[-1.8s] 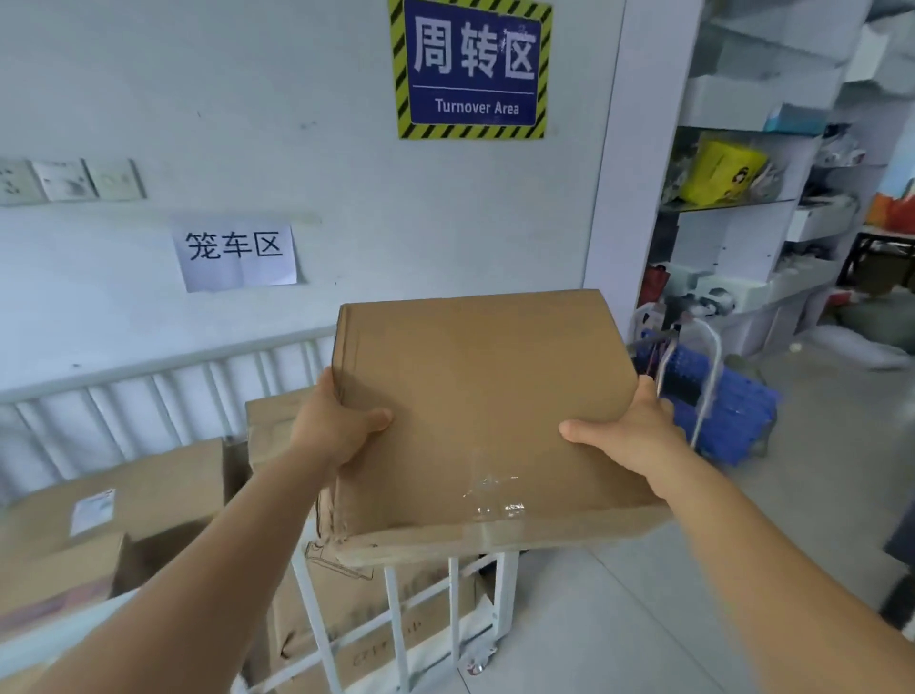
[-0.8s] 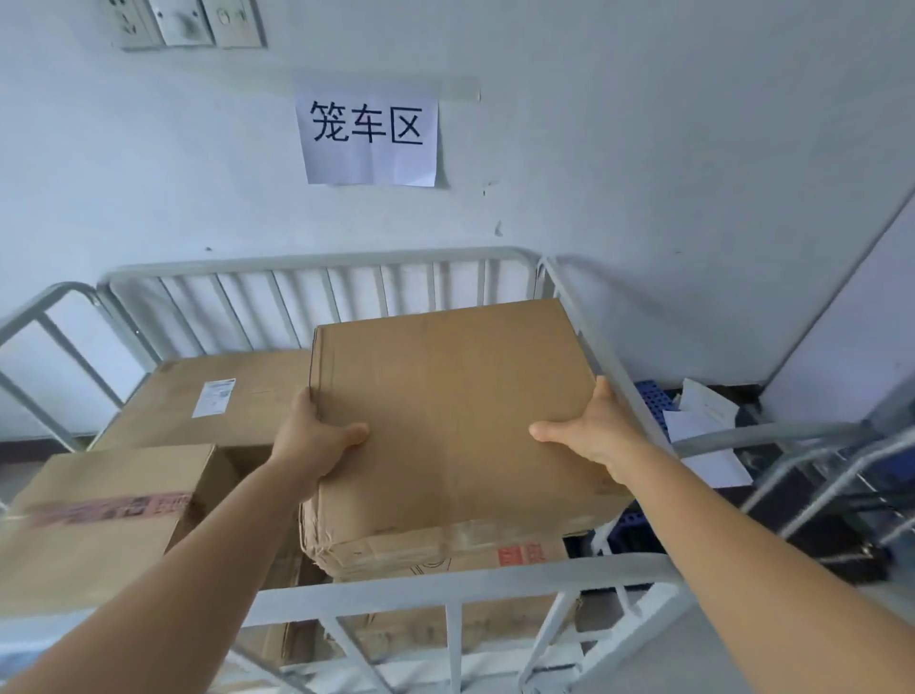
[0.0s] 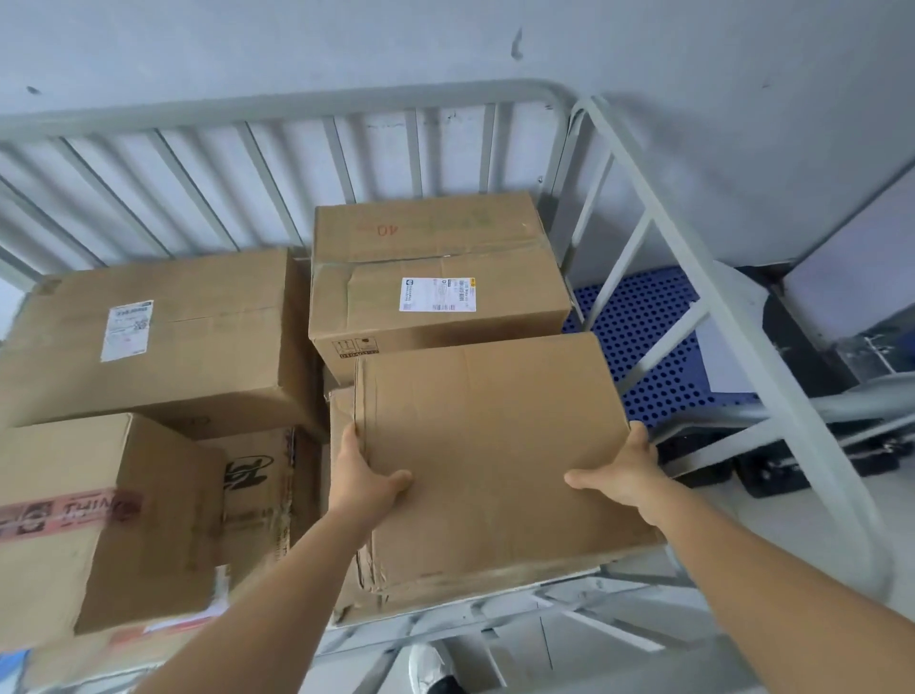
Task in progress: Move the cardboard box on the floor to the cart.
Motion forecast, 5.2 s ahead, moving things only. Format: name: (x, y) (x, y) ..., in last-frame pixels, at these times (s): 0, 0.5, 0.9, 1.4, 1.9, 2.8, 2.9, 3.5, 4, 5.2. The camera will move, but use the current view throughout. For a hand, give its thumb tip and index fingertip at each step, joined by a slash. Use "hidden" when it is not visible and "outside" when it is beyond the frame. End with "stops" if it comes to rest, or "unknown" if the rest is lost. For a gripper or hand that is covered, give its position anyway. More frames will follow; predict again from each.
large plain cardboard box: (497, 465) (491, 463) (502, 491) (475, 621) stops
left hand: (409, 474)/(353, 419) (403, 480)/(349, 429) (394, 524)/(331, 472) outside unknown
right hand: (566, 476)/(638, 419) (561, 478)/(636, 420) (541, 490)/(569, 391) outside/(313, 526) unknown

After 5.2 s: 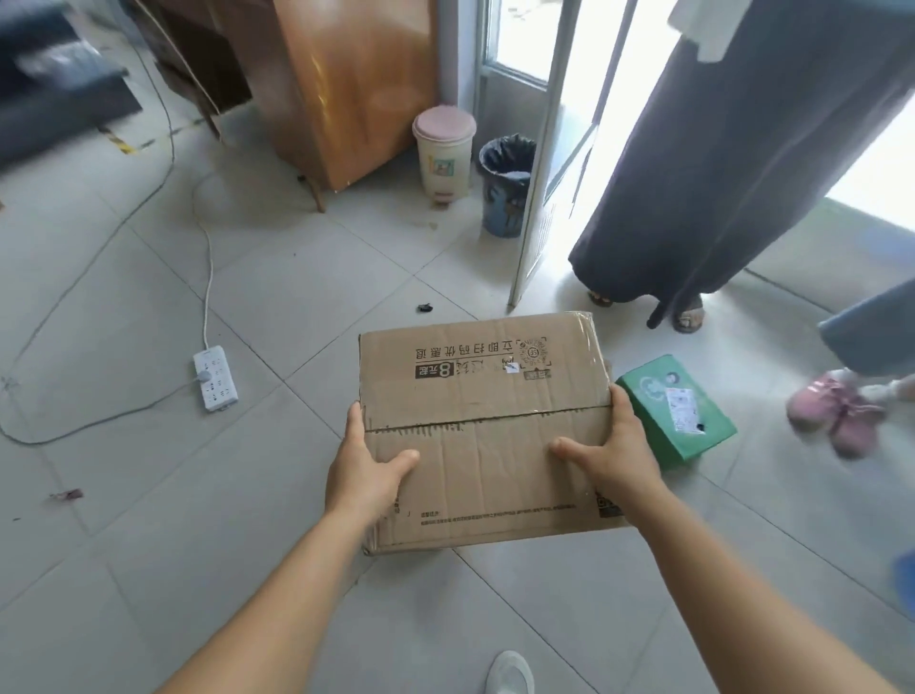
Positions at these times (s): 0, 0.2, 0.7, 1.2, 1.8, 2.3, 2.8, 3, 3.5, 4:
SF Express box with printed top: (489, 429) (517, 435) (773, 674) hidden hidden hidden hidden hidden hidden hidden
left hand: (414, 450)/(352, 398) (428, 453)/(368, 384) (604, 634)/(570, 478) unknown
right hand: (550, 443)/(604, 387) (587, 463)/(661, 403) outside unknown

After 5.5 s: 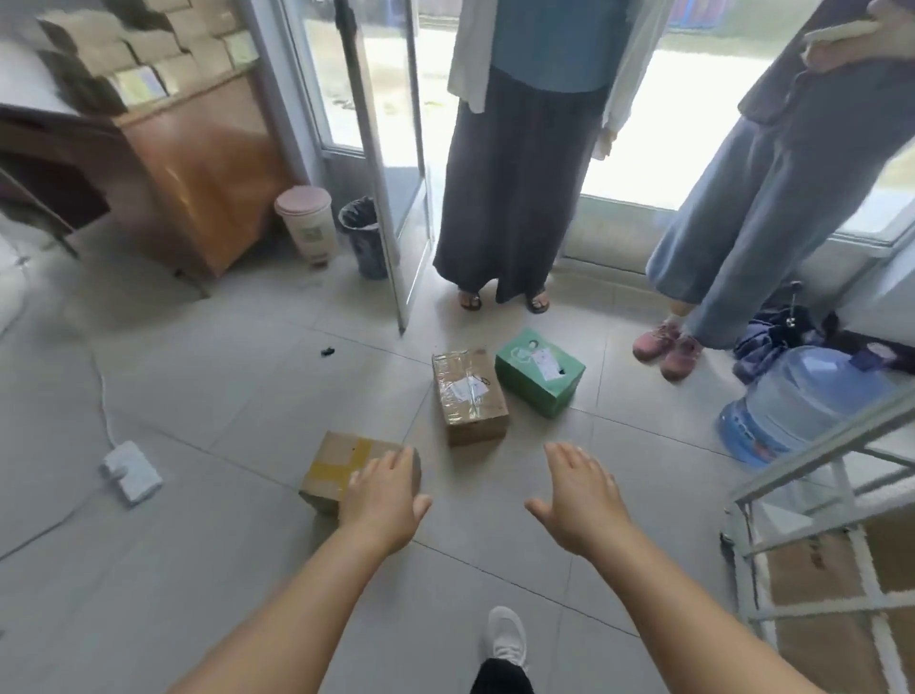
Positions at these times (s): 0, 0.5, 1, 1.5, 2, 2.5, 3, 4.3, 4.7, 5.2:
cardboard box with yellow tape cross: (347, 469) (347, 469) (347, 469) (362, 471) (366, 469) (384, 425) (452, 385) outside outside outside
left hand: (429, 486)/(409, 441) (339, 465)/(308, 442) (318, 470)/(295, 456) (329, 469)/(305, 457) (333, 473)/(310, 461) (341, 437)/(303, 425) (397, 389)/(356, 361) outside outside outside
right hand: (526, 489)/(552, 433) (432, 436)/(446, 399) (391, 461)/(409, 439) (380, 478)/(412, 451) (391, 470)/(418, 439) (416, 421)/(443, 381) (493, 393)/(541, 343) unknown

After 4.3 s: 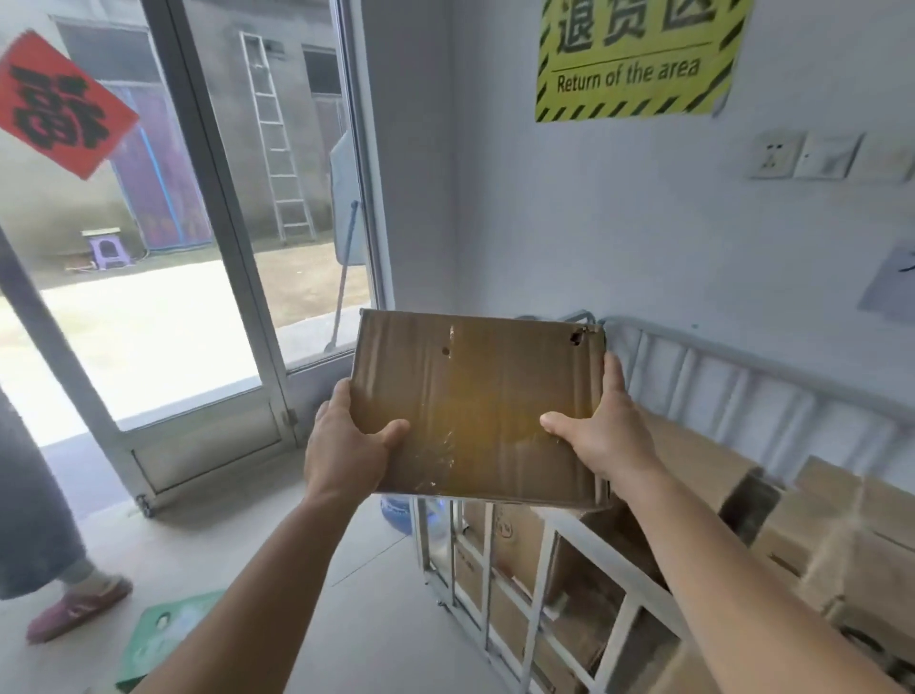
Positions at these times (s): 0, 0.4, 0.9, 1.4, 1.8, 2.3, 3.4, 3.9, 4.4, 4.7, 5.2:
cardboard box with yellow tape cross: (479, 408) (580, 385) (557, 394) (538, 411) (540, 417) (536, 413) hidden hidden hidden hidden hidden
left hand: (406, 416)/(354, 375) (522, 375)/(486, 348) (515, 368)/(493, 345) (505, 389)/(489, 377) (509, 398)/(492, 386) (502, 399)/(488, 387) (143, 553)/(119, 533) outside outside outside outside
right hand: (542, 411)/(611, 342) (639, 390)/(708, 344) (596, 393)/(655, 373) (571, 408)/(617, 397) (573, 413)/(614, 402) (560, 406)/(598, 388) (218, 524)/(236, 482) (115, 577)/(132, 548) (73, 678)/(81, 645) outside outside

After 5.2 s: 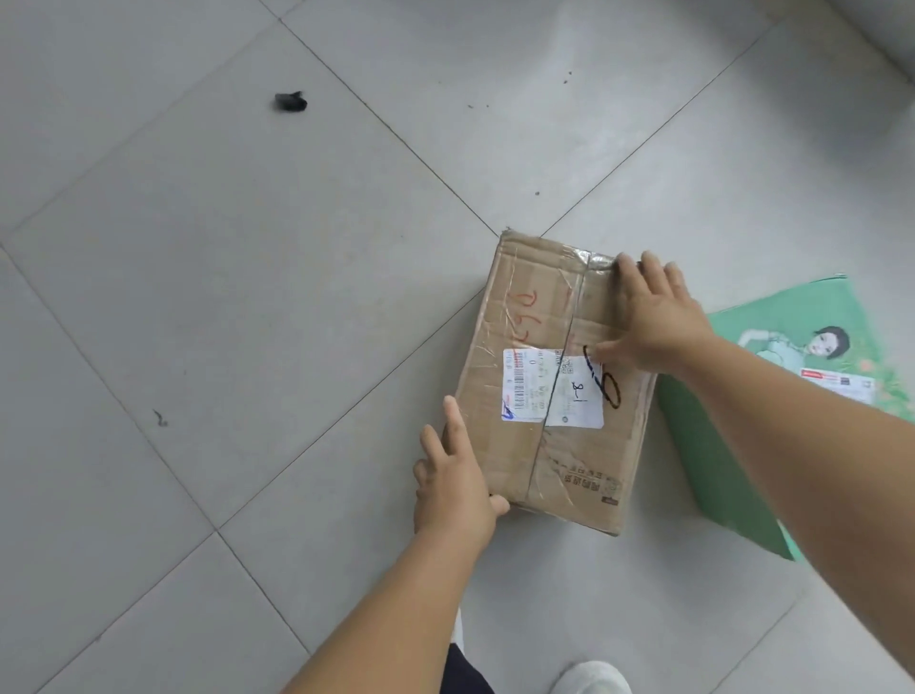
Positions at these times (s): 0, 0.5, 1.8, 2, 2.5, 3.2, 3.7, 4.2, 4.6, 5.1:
clear-taped box with white label and handwriting: (558, 384) (479, 363) hidden hidden hidden hidden hidden hidden hidden hidden
left hand: (502, 494)/(441, 393) (409, 409)/(357, 382) unknown
right hand: (586, 349)/(626, 249) (543, 355)/(612, 303) unknown

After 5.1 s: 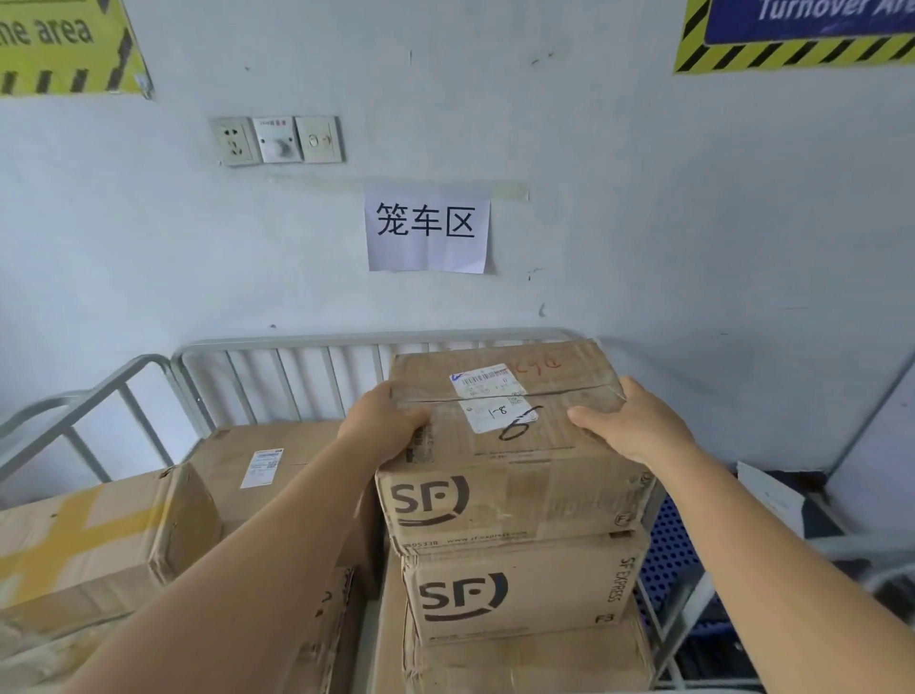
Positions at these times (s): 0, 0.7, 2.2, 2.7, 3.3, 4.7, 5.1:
left hand: (430, 404)/(402, 394) (312, 485)/(286, 431) unknown
right hand: (567, 405)/(625, 371) (409, 476)/(452, 398) unknown

